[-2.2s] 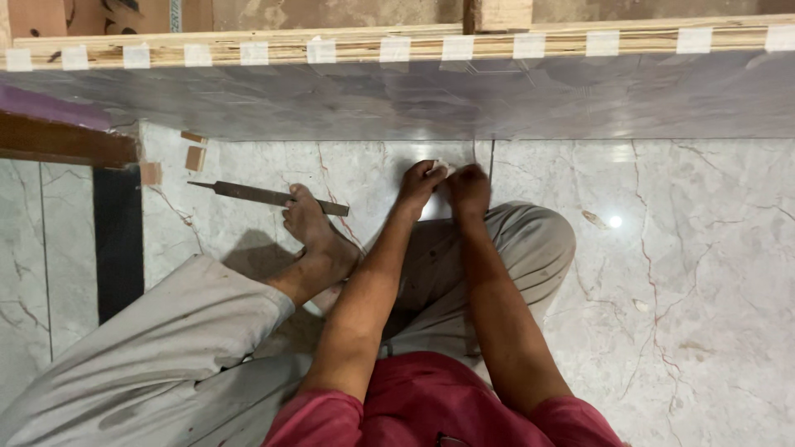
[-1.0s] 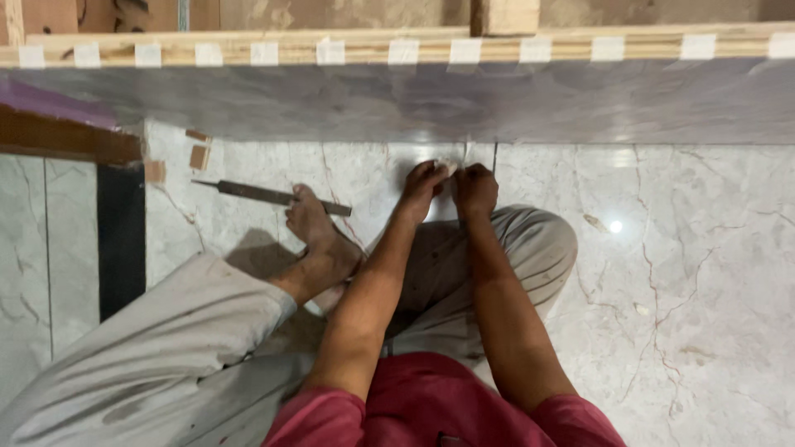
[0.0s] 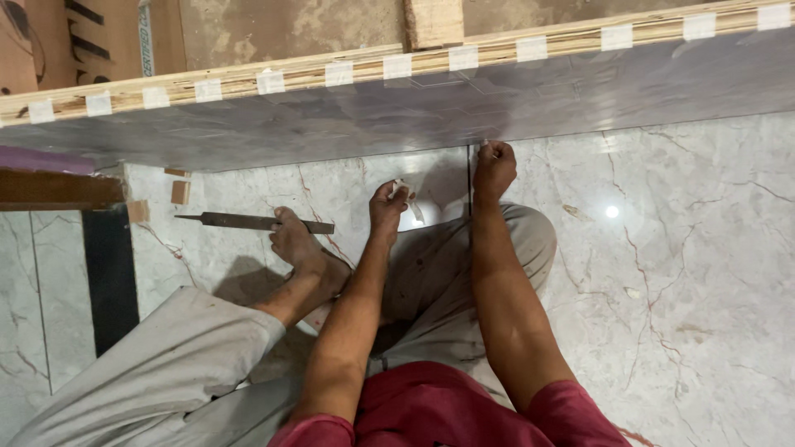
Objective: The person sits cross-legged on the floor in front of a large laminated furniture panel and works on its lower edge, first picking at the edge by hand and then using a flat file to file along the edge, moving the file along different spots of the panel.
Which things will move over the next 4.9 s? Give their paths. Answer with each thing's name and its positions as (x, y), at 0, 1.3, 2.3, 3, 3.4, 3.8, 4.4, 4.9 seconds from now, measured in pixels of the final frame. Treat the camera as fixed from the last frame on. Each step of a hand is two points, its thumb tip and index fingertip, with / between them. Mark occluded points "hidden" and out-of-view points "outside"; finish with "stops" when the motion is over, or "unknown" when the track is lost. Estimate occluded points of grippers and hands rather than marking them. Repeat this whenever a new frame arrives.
right hand: (489, 132)/(491, 135) (484, 130)/(485, 126) (511, 126)/(511, 129) (511, 127)/(513, 129) (510, 126)/(507, 128) (515, 126)/(507, 128) (504, 127)/(504, 130) (506, 130)/(506, 133)

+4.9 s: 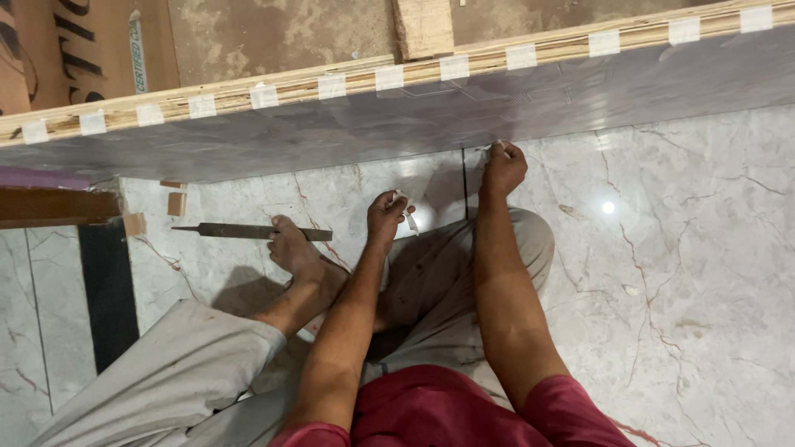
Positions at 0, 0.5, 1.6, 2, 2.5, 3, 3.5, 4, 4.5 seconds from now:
crumpled wad of masking tape: (399, 200) (398, 200) (417, 192) (411, 200) stops
left hand: (406, 194)/(405, 188) (406, 194)/(406, 188) (422, 179)/(426, 174) (422, 192)/(421, 193) (421, 190)/(421, 189) (420, 192)/(422, 198) (420, 192)/(422, 196) stops
right hand: (499, 136)/(499, 138) (500, 140)/(497, 141) (455, 162)/(451, 154) (508, 131)/(513, 132) (502, 135)/(509, 134) (502, 137)/(501, 135) (502, 131)/(502, 134) (502, 138)/(502, 143) (497, 144)/(489, 148)

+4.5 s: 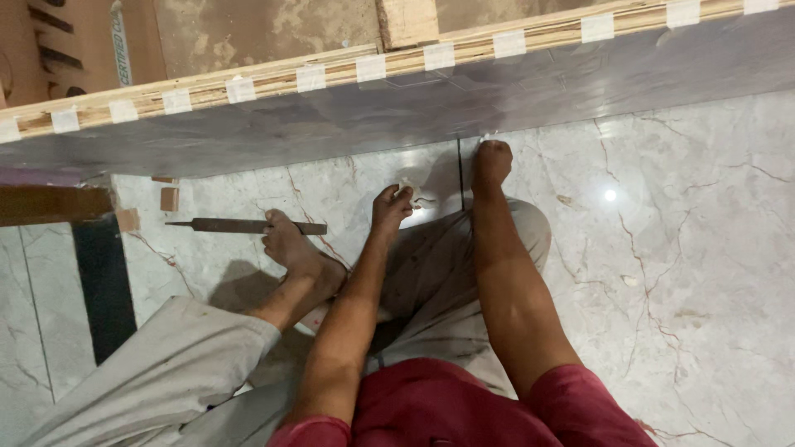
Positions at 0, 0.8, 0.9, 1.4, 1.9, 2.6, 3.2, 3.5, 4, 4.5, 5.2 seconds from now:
crumpled wad of masking tape: (404, 187) (403, 189) (402, 188) (405, 190) (405, 190) (416, 175) (400, 200) (400, 198) (399, 193) (404, 187) (392, 200)
left hand: (414, 181)/(414, 183) (413, 185)/(412, 184) (412, 185)/(409, 181) (414, 184)/(412, 182) (414, 183)/(415, 184) (423, 169)/(430, 165) (411, 184)/(413, 190) (410, 185)/(413, 190) (408, 189)/(405, 181) (387, 198)/(395, 190) (360, 223)/(353, 211)
right hand: (491, 134)/(482, 138) (496, 126)/(495, 125) (497, 132)/(495, 127) (501, 121)/(498, 123) (495, 133)/(492, 140) (422, 164)/(425, 163) (505, 126)/(503, 126) (508, 123)/(501, 125) (471, 149)/(461, 147) (392, 199)/(394, 189) (351, 218)/(343, 209)

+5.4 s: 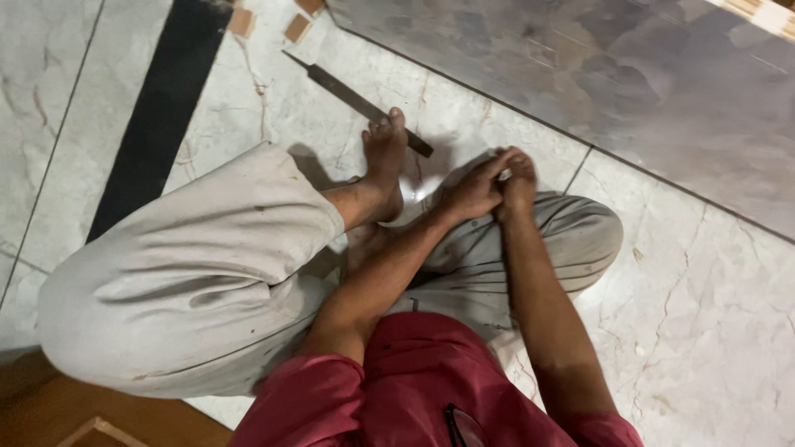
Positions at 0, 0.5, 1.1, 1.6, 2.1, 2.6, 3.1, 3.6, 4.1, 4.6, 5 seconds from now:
flat metal file: (358, 103) (360, 105) (361, 106) (361, 108) (307, 103) (295, 90) (436, 132) (444, 145) (422, 137) (433, 145) (423, 129)
crumpled wad of masking tape: (506, 170) (578, 195) (682, 231) stops
left hand: (501, 187)/(516, 149) (424, 129)/(421, 132) (378, 107)/(385, 105) (345, 80)/(346, 80) (287, 98)/(273, 78) (290, 97)/(281, 93) (428, 164)/(421, 173) (429, 165)/(425, 150) (405, 141)/(404, 135) (415, 162)/(405, 153) (405, 119)/(398, 122)
right hand: (510, 153)/(509, 143) (643, 205)/(675, 201) (488, 76)/(486, 75) (463, 73)/(459, 65) (377, 21)/(376, 14) (403, 81)/(398, 73) (443, 126)/(432, 133) (448, 133)/(438, 142) (435, 113)/(420, 119) (445, 109)/(441, 111) (444, 78)/(444, 81)

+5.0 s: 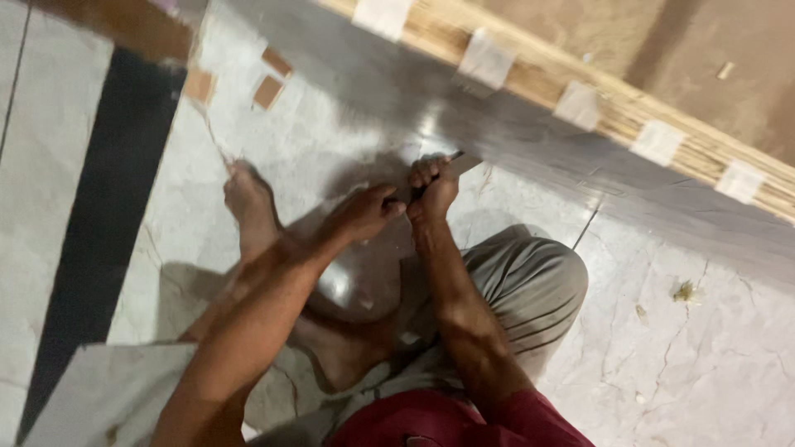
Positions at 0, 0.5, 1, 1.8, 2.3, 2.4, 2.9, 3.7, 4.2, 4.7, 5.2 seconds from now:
flat metal file: (416, 192) (402, 192) (391, 175) (385, 148) (369, 169) (367, 153) (356, 174) (332, 146) (324, 137) (316, 131) (291, 135)
left hand: (400, 204)/(391, 200) (385, 215)/(375, 195) (383, 194)/(374, 173) (386, 161)/(380, 141) (371, 185)/(353, 166) (367, 171)/(351, 155) (363, 190)/(344, 167) (345, 160)/(335, 137) (327, 152)/(309, 132) (333, 150)/(324, 125) (300, 154)/(281, 136)
right hand: (442, 155)/(442, 161) (436, 156)/(429, 165) (426, 147)/(424, 153) (468, 169)/(477, 163) (473, 172)/(458, 160) (473, 165)/(459, 157) (462, 164)/(445, 154) (439, 149)/(429, 142) (407, 153)/(401, 144) (393, 141)/(385, 130) (356, 146)/(341, 127)

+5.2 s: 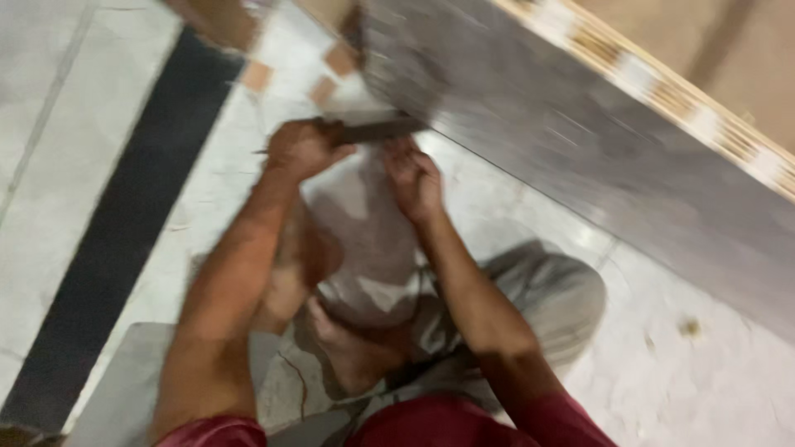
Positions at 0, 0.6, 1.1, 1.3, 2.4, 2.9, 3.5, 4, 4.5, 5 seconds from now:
flat metal file: (345, 134) (348, 122) (338, 129) (337, 116) (362, 179) (379, 174) (382, 188) (389, 188) (392, 186) (400, 180)
left hand: (352, 153)/(334, 134) (354, 138)/(338, 123) (348, 144)/(336, 113) (345, 131)/(333, 110) (366, 203)/(366, 184) (385, 199)/(374, 177) (387, 210)/(391, 202) (393, 205)/(395, 190) (402, 200)/(400, 183) (412, 191)/(393, 168)
right hand: (411, 151)/(397, 131) (423, 142)/(406, 132) (406, 139)/(392, 130) (411, 130)/(392, 124) (362, 141)/(355, 147) (376, 142)/(370, 142) (369, 160)/(366, 157) (373, 158)/(373, 159) (377, 153)/(375, 154) (382, 137)/(375, 133)

